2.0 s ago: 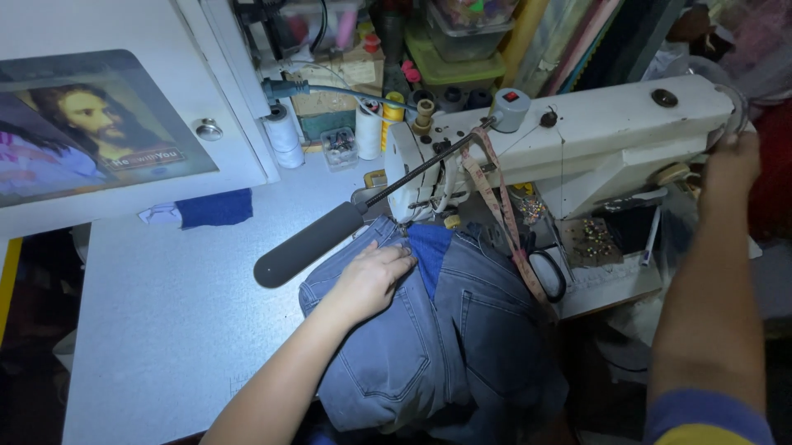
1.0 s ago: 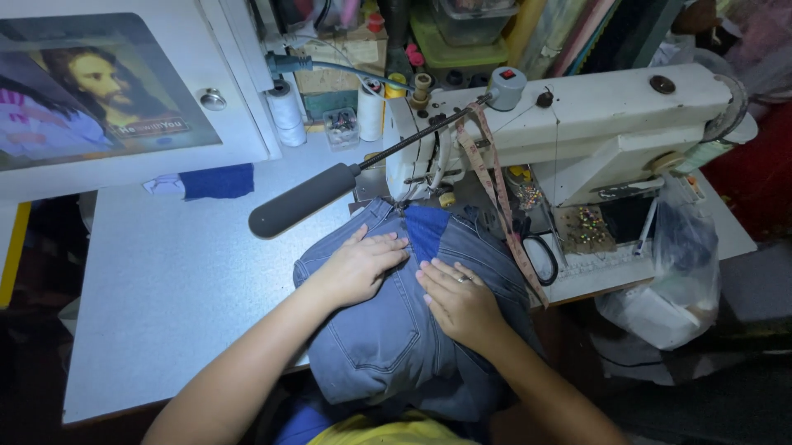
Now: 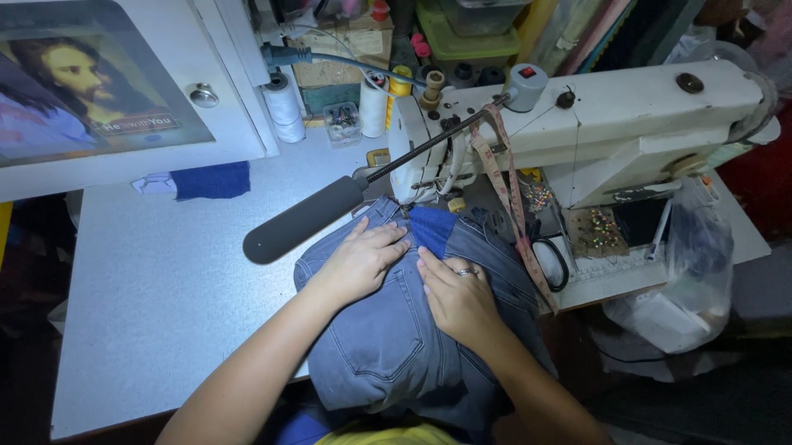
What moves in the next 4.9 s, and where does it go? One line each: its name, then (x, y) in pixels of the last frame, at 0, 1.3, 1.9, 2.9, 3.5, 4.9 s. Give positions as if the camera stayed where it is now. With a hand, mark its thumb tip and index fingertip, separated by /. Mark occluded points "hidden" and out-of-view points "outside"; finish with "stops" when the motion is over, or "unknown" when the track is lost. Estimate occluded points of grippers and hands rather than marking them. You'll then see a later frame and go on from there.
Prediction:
grey-blue jeans with blue insert: (421, 315) (417, 310) (417, 306) (414, 312) (411, 297) (407, 305)
left hand: (393, 258)/(407, 248) (395, 235)/(406, 235) (392, 227)/(402, 233) (423, 262)/(413, 238) (307, 218)/(311, 222) (390, 267)/(405, 247)
right hand: (428, 286)/(418, 269) (421, 269)/(415, 252) (421, 264)/(415, 245) (429, 281)/(428, 273) (438, 278)/(425, 267) (433, 279)/(424, 258)

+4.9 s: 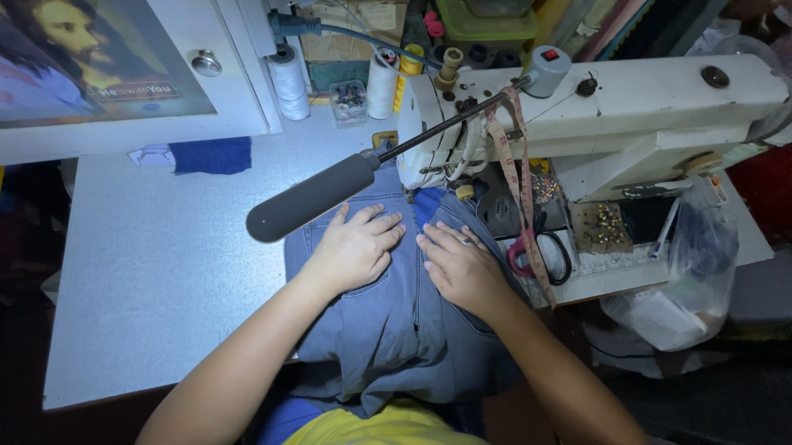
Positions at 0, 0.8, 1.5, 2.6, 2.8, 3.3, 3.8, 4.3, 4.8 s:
grey-blue jeans with blue insert: (401, 290) (397, 275) (411, 273) (414, 262) stops
left hand: (385, 251)/(402, 231) (379, 214)/(395, 208) (406, 257)/(414, 233) (405, 250)/(409, 221) (406, 247)/(409, 219) (405, 239)/(408, 215) (407, 240)/(411, 219) (407, 246)/(413, 228) (404, 238)/(409, 219)
right hand: (428, 265)/(420, 243) (427, 237)/(414, 220) (487, 186)/(492, 181) (624, 218)/(642, 192) (623, 219)/(641, 192) (623, 219)/(641, 193) (627, 214)/(618, 207) (631, 213)/(638, 193) (628, 215)/(623, 207)

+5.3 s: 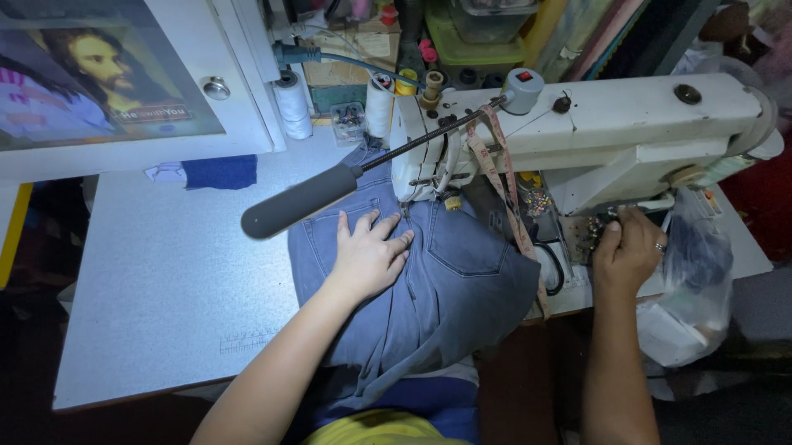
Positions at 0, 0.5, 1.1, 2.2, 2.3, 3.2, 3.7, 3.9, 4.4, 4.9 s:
grey-blue jeans with blue insert: (411, 272) (405, 284) (402, 282) (402, 292) (403, 293) (379, 306) (375, 307) (370, 308) (367, 308) (377, 308)
left hand: (406, 254)/(412, 238) (401, 257)/(402, 232) (402, 257)/(395, 231) (405, 276)/(408, 241) (405, 276)/(407, 238) (386, 306)/(382, 262) (388, 237)/(396, 207) (385, 229)/(395, 206) (397, 242)/(400, 219) (384, 218)/(384, 219)
right hand: (620, 224)/(620, 211) (612, 229)/(627, 207) (772, 115)/(769, 119) (760, 135)/(762, 124) (769, 129)/(769, 115) (752, 165)/(730, 174) (416, 306)/(427, 279) (408, 303)/(415, 280) (390, 319)/(396, 283) (448, 251)/(457, 251)

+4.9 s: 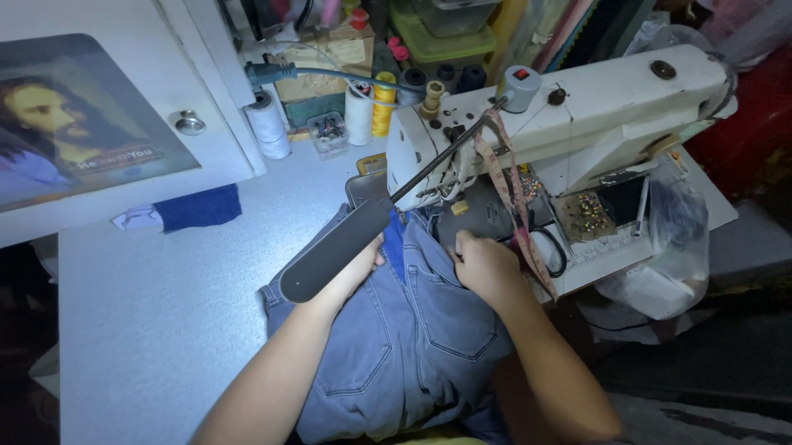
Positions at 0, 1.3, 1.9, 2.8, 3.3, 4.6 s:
grey-blue jeans with blue insert: (396, 328) (391, 331) (391, 336) (389, 338) (386, 340) (381, 380)
red-handled thread snips: (455, 269) (455, 269) (466, 250) (415, 302) (417, 303) hidden
left hand: (386, 233)/(386, 234) (395, 245)/(400, 248) (389, 237)/(391, 246) (382, 233)/(389, 241) (368, 212)/(372, 205) (414, 300)/(401, 286)
right hand: (455, 255)/(464, 253) (491, 255)/(474, 238) (481, 260)/(479, 250) (405, 306)/(425, 303) (405, 308)/(427, 297) (418, 376)/(396, 361)

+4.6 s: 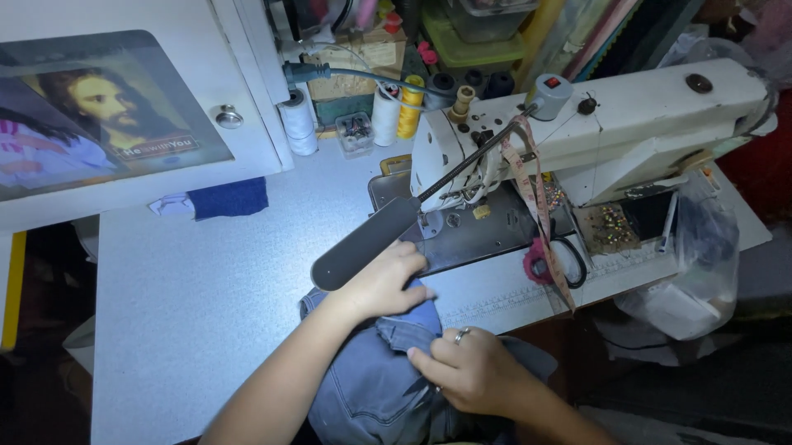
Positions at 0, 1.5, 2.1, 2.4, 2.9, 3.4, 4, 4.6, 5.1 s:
grey-blue jeans with blue insert: (396, 368) (398, 371) (393, 365) (396, 347) (404, 348) (405, 350) (409, 347) (410, 349) (408, 361)
left hand: (433, 294)/(420, 280) (380, 279)/(384, 289) (384, 298)/(386, 262) (411, 258)/(422, 230) (423, 260)/(427, 227) (421, 260)/(430, 232) (395, 257)/(430, 224) (406, 254)/(430, 223) (411, 267)/(413, 267)
right hand: (433, 367)/(412, 350) (447, 239)/(449, 229) (442, 231)/(435, 235) (439, 238)/(429, 242) (431, 244)/(427, 241) (434, 246)/(428, 244) (444, 245)/(434, 240) (449, 228)/(437, 222) (461, 308)/(439, 277)

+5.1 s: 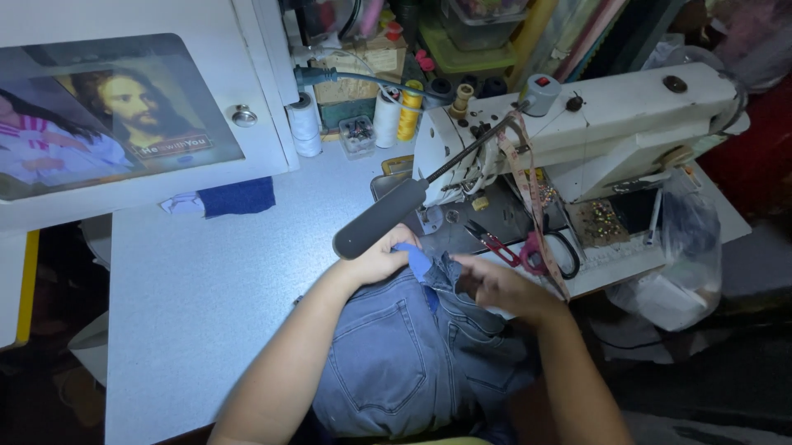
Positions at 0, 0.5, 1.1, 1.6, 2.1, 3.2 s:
grey-blue jeans with blue insert: (418, 346) (424, 355) (429, 345) (402, 444) (411, 437) (401, 378)
red-handled thread snips: (494, 244) (494, 244) (494, 244) (494, 244) (494, 244) (364, 248)
left hand: (419, 259)/(420, 259) (383, 278)/(377, 278) (435, 256)/(439, 257) (324, 441)/(319, 409) outside/(241, 427) (343, 319)/(344, 321)
right hand: (468, 294)/(445, 267) (482, 277)/(488, 266) (492, 283)/(479, 264) outside/(406, 440) outside (395, 249)/(369, 236)

